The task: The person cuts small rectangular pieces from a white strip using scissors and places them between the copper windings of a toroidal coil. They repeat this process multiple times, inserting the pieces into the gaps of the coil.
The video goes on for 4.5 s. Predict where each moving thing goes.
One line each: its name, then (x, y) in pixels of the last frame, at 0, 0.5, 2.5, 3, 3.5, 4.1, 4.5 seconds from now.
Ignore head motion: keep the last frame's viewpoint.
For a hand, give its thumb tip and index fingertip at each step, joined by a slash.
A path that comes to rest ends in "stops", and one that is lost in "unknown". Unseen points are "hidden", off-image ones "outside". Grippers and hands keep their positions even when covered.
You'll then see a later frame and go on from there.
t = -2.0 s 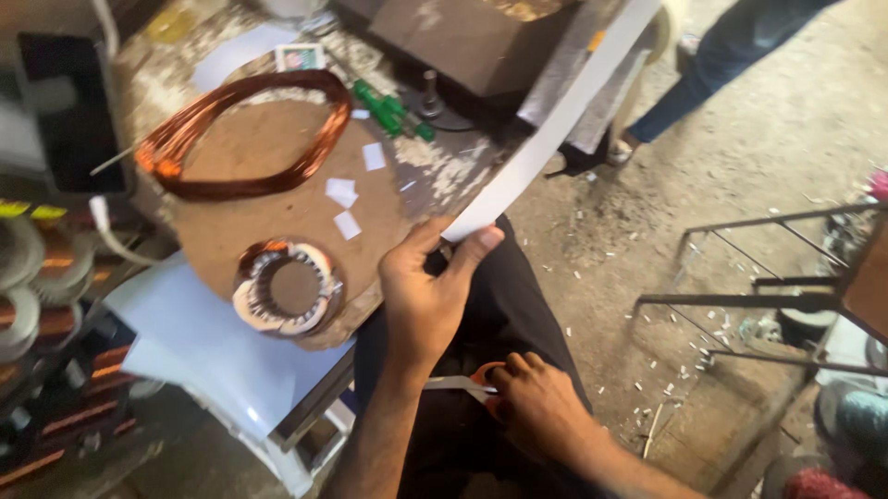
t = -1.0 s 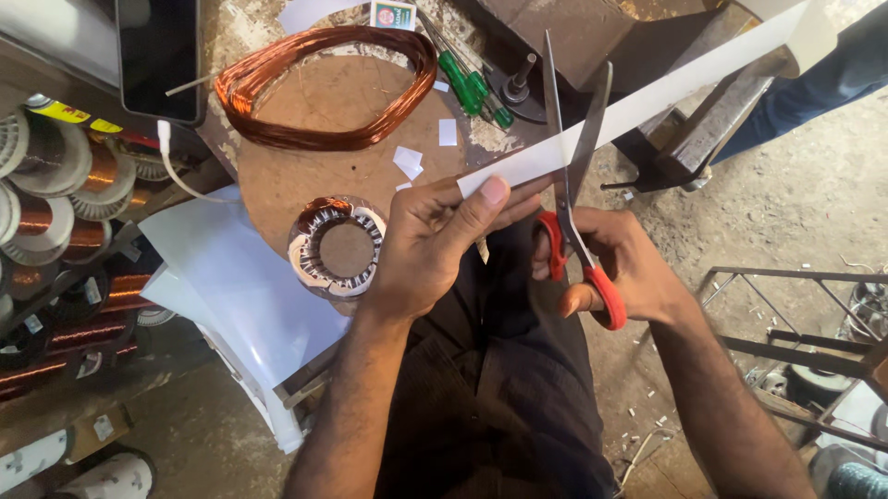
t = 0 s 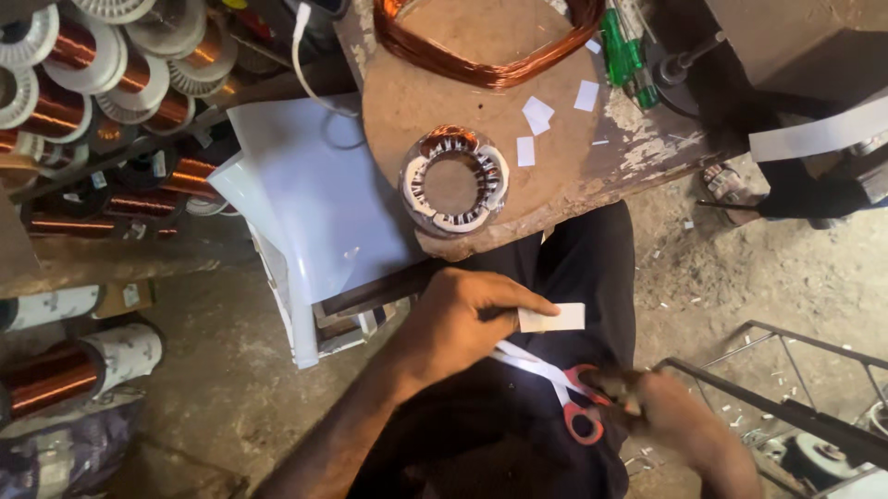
ring-shaped copper-wound stator coil: (454, 182) (454, 182) hidden (442, 173) (450, 189) (460, 201) (460, 200)
short white tape piece: (552, 317) hidden hidden (425, 123) (433, 134) (444, 149) (452, 161)
left hand: (519, 319)/(549, 305) (450, 275)/(454, 227) unknown
right hand: (589, 417)/(573, 361) (489, 257)/(482, 240) (492, 156)/(497, 127) (432, 134)/(440, 112) (439, 156)/(426, 132) (468, 178)/(476, 153) (477, 229)/(505, 139)

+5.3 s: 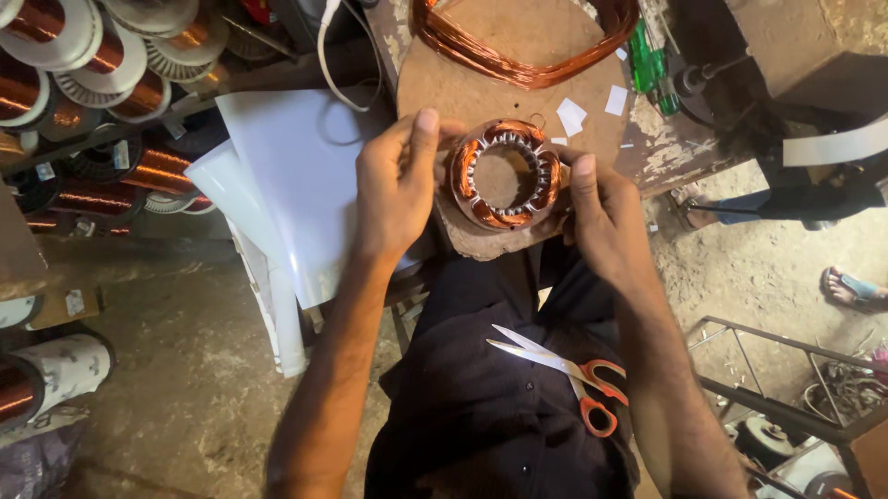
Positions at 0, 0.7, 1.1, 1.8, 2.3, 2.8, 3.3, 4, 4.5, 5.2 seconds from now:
red-handled scissors: (570, 369) (570, 369) (570, 369) (578, 379) (660, 334) (827, 213) (756, 281) (586, 360) stops
ring-shaped copper-wound stator coil: (504, 175) (497, 175) (521, 180) (521, 180) (521, 180) (521, 180) (521, 180) (521, 180) (529, 175) (537, 181)
long white tape strip on a roll: (837, 146) (837, 146) (837, 146) (841, 131) (858, 114) (863, 113) outside stops
short white tape piece: hidden hidden hidden hidden hidden hidden (778, 89) (571, 256) (536, 136) (545, 127)
left hand: (438, 113)/(460, 130) (428, 137)/(437, 134) (502, 146)/(486, 126) (857, 165)/(842, 151) (883, 133)/(870, 117) (885, 114)/(873, 98) (788, 124)/(789, 112) (587, 281)/(597, 256) (526, 140)/(510, 58) (528, 134)/(535, 114)
right hand: (588, 157)/(550, 156) (548, 109)/(542, 117) (647, 188)/(634, 175) (633, 426)/(644, 388) (689, 377)/(683, 346) outside/(810, 229) (762, 350)/(735, 305) (601, 262)/(598, 241) (552, 141)/(569, 120) (549, 140)/(554, 117)

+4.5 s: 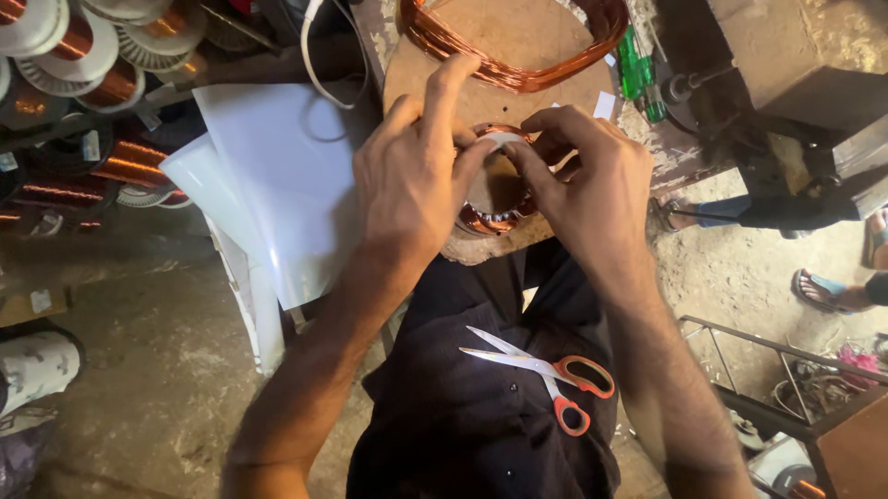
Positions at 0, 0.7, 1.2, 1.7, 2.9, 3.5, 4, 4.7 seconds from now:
short white tape piece: (502, 140) (514, 133) (517, 135) (521, 138) (513, 122) (479, 144) (465, 151) (465, 151)
left hand: (490, 143)/(470, 55) (494, 138)/(501, 118) (479, 144)/(492, 116) (486, 133)/(492, 91) (489, 124)/(477, 107) (464, 169)/(432, 99) (455, 108)/(452, 100) (462, 230)/(443, 192)
right hand: (516, 146)/(534, 125) (513, 145)/(519, 122) (514, 147)/(519, 124) (506, 140)/(513, 121) (512, 132)/(521, 121) (511, 142)/(505, 102) (594, 338)/(603, 315) (569, 384)/(570, 362)

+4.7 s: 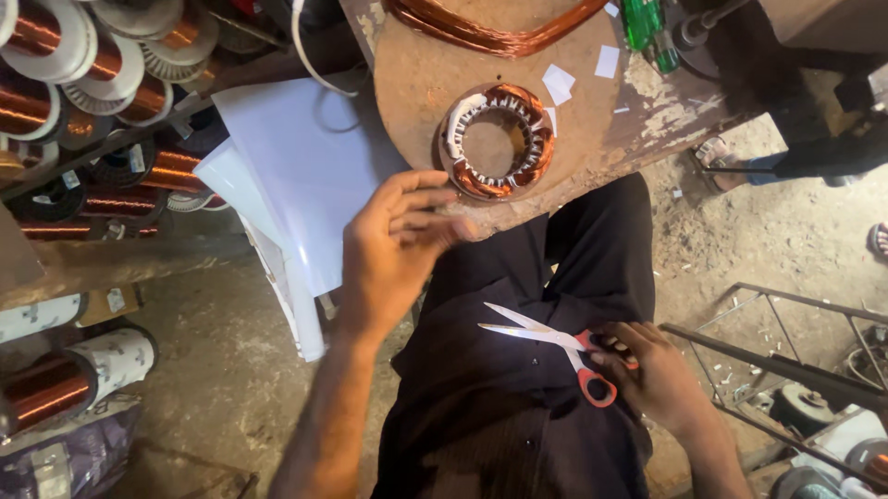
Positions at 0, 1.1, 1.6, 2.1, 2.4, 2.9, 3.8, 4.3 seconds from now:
red-handled scissors: (568, 341) (645, 362) (878, 275) outside outside (627, 353) (585, 332) (585, 332)
ring-shaped copper-wound stator coil: (497, 141) (497, 141) (497, 141) (497, 141) (497, 141) (497, 141) (526, 136) (530, 138)
short white tape piece: hidden hidden hidden hidden outside (744, 269) (533, 86) (539, 74)
left hand: (459, 214)/(438, 177) outside outside outside outside (695, 254)/(724, 239) (518, 92)/(515, 39) (516, 73)/(528, 33)
right hand: (598, 357)/(597, 334) (642, 396)/(642, 361) (881, 366)/(789, 287) outside outside (654, 374)/(638, 319) (540, 97)/(556, 56) (545, 90)/(553, 64)

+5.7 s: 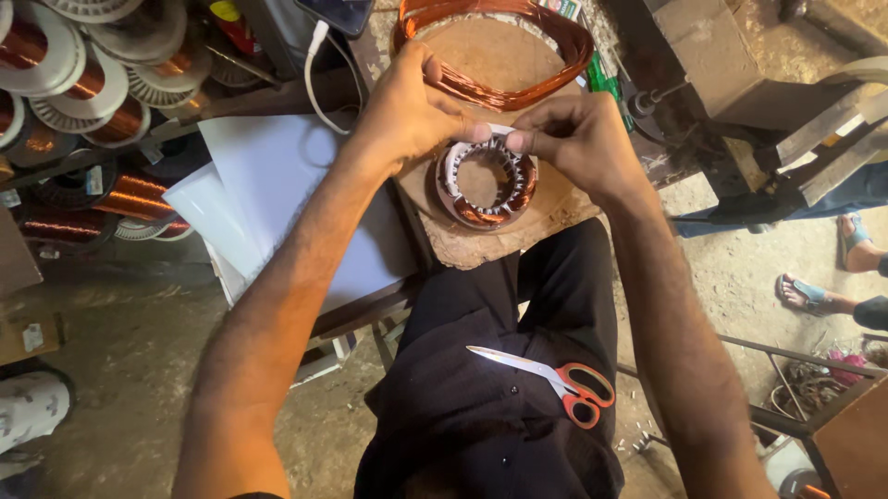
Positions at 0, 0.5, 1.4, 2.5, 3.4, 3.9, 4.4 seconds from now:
red-handled scissors: (551, 374) (551, 374) (551, 374) (551, 374) (578, 392) (572, 389) (585, 362)
ring-shaped copper-wound stator coil: (484, 177) (498, 182) stops
long white tape strip on a roll: (839, 104) (839, 104) (839, 104) (839, 104) outside outside outside
short white tape piece: (498, 132) (493, 138) (481, 151) hidden hidden hidden hidden
left hand: (487, 127)/(443, 64) (479, 142)/(474, 121) (495, 177)/(445, 76) (495, 140)/(523, 59) outside outside outside
right hand: (506, 142)/(516, 128) (511, 150)/(505, 129) (503, 149)/(507, 97) (518, 149)/(517, 126) (604, 438)/(610, 404) (595, 419)/(595, 394) (608, 401)/(606, 390)

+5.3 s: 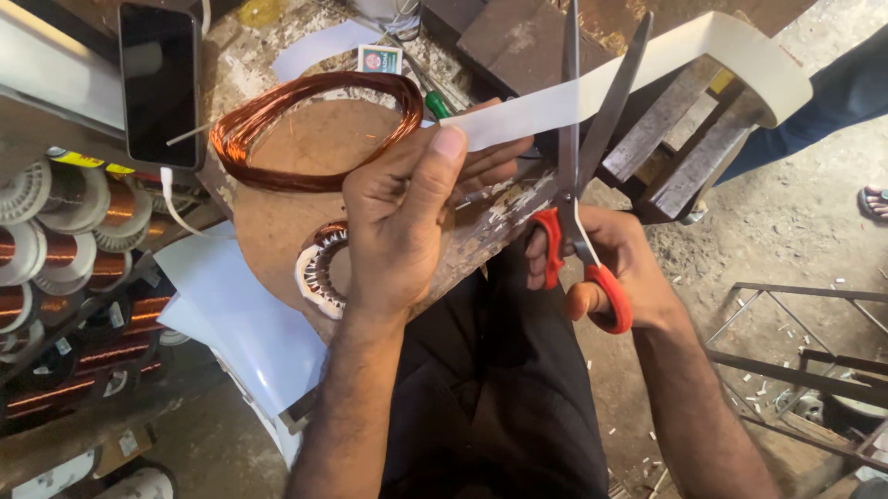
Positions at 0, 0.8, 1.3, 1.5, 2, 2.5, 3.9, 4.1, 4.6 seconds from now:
red-handled scissors: (570, 208) (444, 425) stops
ring-shaped copper-wound stator coil: (326, 270) (326, 270) (326, 270) (336, 257) (357, 254) (364, 253) (360, 250) (369, 246) (356, 246)
long white tape strip on a roll: (638, 67) (528, 88) stops
short white tape piece: hidden (381, 391) (272, 306) (263, 264) (279, 245) hidden (285, 241) (298, 234) (291, 233)
left hand: (442, 144)/(487, 125) (342, 401)/(363, 378) (241, 331)/(216, 288) (258, 275)/(167, 227) (280, 253)/(226, 211) (288, 247)/(282, 224) (274, 248)/(265, 225) (287, 252)/(283, 235) (271, 252)/(265, 241)
right hand: (587, 311)/(538, 252) (464, 464)/(449, 379) (310, 296)/(309, 280) (291, 259)/(300, 246) (297, 248)/(287, 215) (300, 244)/(286, 224) (307, 247)/(292, 236) (306, 248)/(299, 231) (308, 243)/(309, 229)

